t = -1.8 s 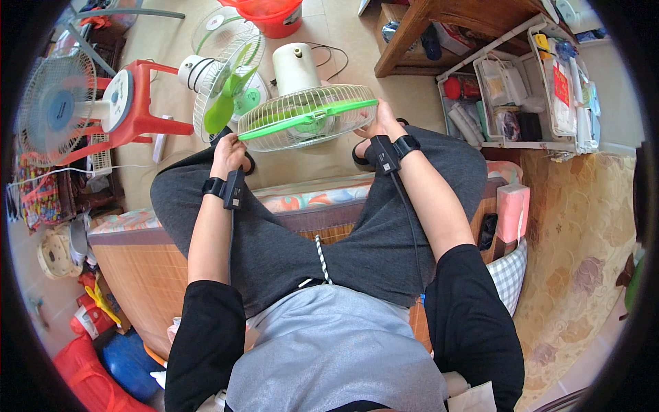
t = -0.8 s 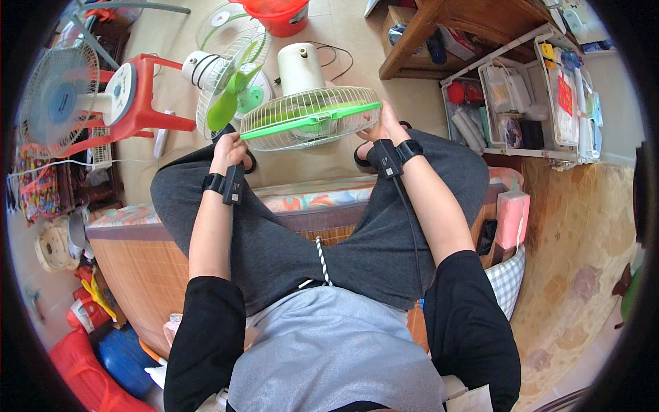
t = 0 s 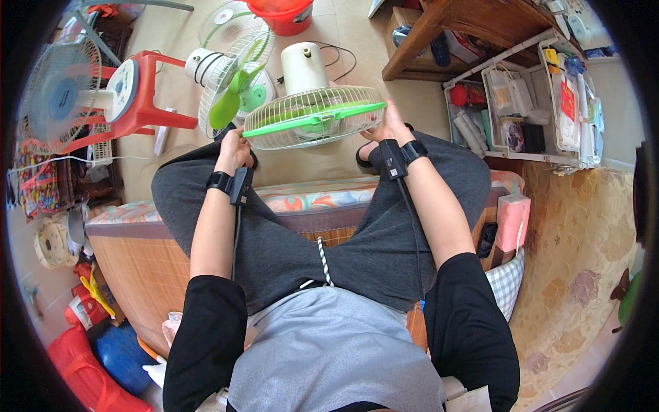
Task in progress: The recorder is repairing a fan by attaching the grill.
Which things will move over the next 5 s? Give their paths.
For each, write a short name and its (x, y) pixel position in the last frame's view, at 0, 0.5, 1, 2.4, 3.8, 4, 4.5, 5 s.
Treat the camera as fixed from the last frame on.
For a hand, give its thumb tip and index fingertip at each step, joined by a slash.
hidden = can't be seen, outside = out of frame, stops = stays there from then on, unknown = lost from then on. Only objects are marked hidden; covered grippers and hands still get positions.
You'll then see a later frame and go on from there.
left hand: (243, 124)/(249, 122) (240, 121)/(249, 118) (240, 125)/(247, 120) (229, 119)/(240, 117) (255, 118)/(248, 103) (253, 119)/(250, 105) (239, 111)/(248, 105) (241, 113)/(248, 109)
right hand: (384, 100)/(365, 104) (388, 98)/(367, 103) (390, 98)/(367, 102) (387, 95)/(356, 99) (363, 104)/(379, 93) (366, 103)/(379, 94) (386, 94)/(360, 100) (387, 95)/(359, 101)

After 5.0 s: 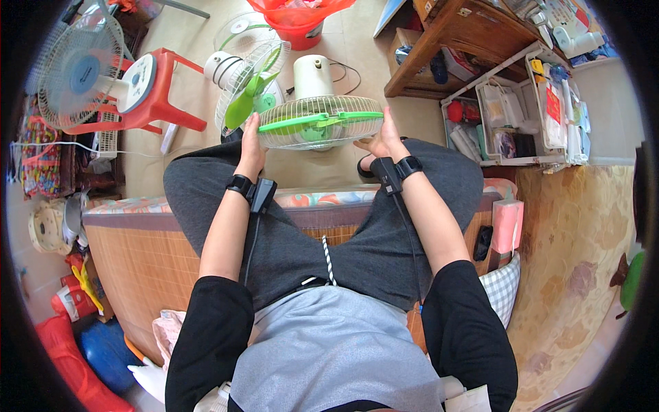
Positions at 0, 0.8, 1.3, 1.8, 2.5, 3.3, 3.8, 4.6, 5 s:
white table fan with green-rimmed grill: (320, 119) (320, 118) (328, 117) (319, 119) (305, 123) (312, 120) (319, 118) stops
slim clear-handled screwdriver: hidden hidden hidden hidden outside (358, 94) (382, 115) (374, 117) (373, 117)
left hand: (253, 115)/(259, 114) (255, 107)/(252, 107) (290, 105)/(288, 92) (313, 125)/(304, 98) (296, 127)/(288, 99) (322, 132)/(319, 109) (324, 144)/(322, 96) (316, 142)/(320, 108) (316, 142)/(320, 109)
right hand: (388, 106)/(362, 112) (500, 209)/(493, 203) (442, 263)/(451, 270) (504, 157)/(507, 153) (498, 1)/outside (372, 121)/(363, 108) (404, 114)/(397, 116) (394, 112)/(388, 117) (393, 112)/(387, 118)

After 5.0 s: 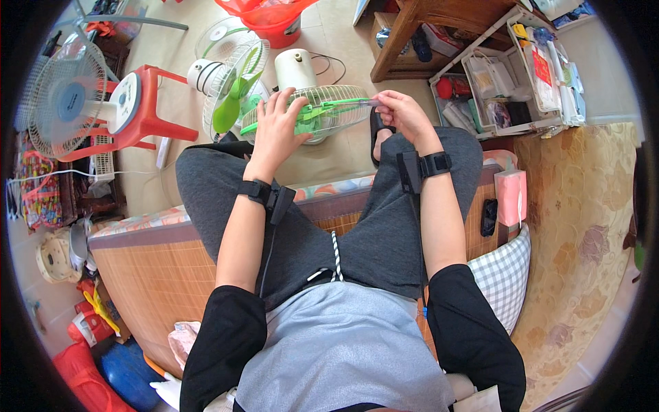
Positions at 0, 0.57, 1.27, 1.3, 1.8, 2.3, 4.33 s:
right hand: (379, 95)/(374, 101) (376, 96)/(371, 97) (384, 84)/(372, 89) (384, 84)/(372, 89) (383, 83)/(372, 79) (385, 81)/(374, 80) (380, 85)/(371, 95)

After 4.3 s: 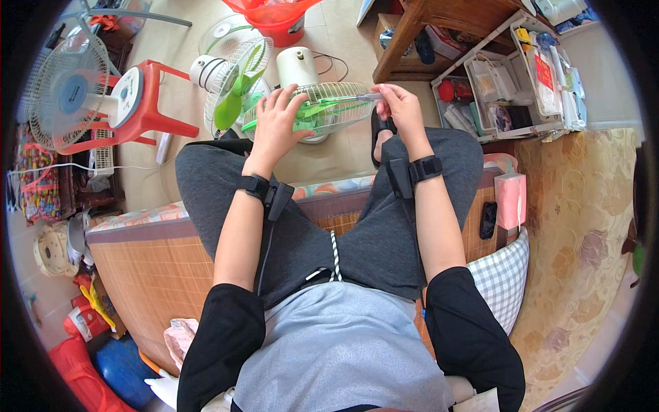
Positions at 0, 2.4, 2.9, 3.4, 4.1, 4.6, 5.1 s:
right hand: (384, 85)/(374, 95) (391, 81)/(379, 81) (389, 84)/(383, 86) (387, 89)/(381, 95) (390, 91)/(382, 96) (390, 88)/(383, 88) (389, 90)/(384, 89)

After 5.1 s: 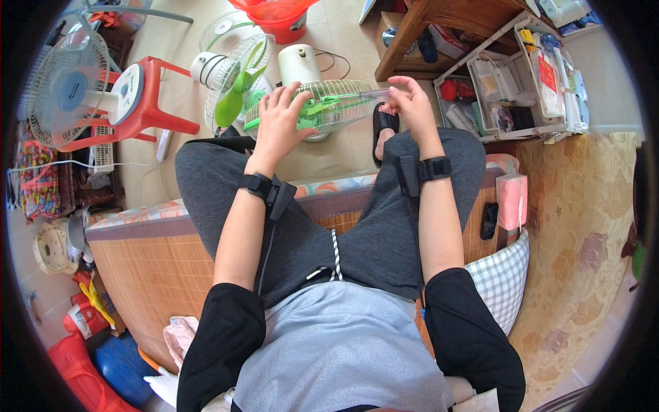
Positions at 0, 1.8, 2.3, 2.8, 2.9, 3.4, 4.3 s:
right hand: (392, 89)/(387, 88) (382, 91)/(376, 100) (382, 97)/(379, 93) (385, 98)/(382, 94) (385, 98)/(382, 94) (380, 97)/(374, 100) (380, 93)/(376, 100)

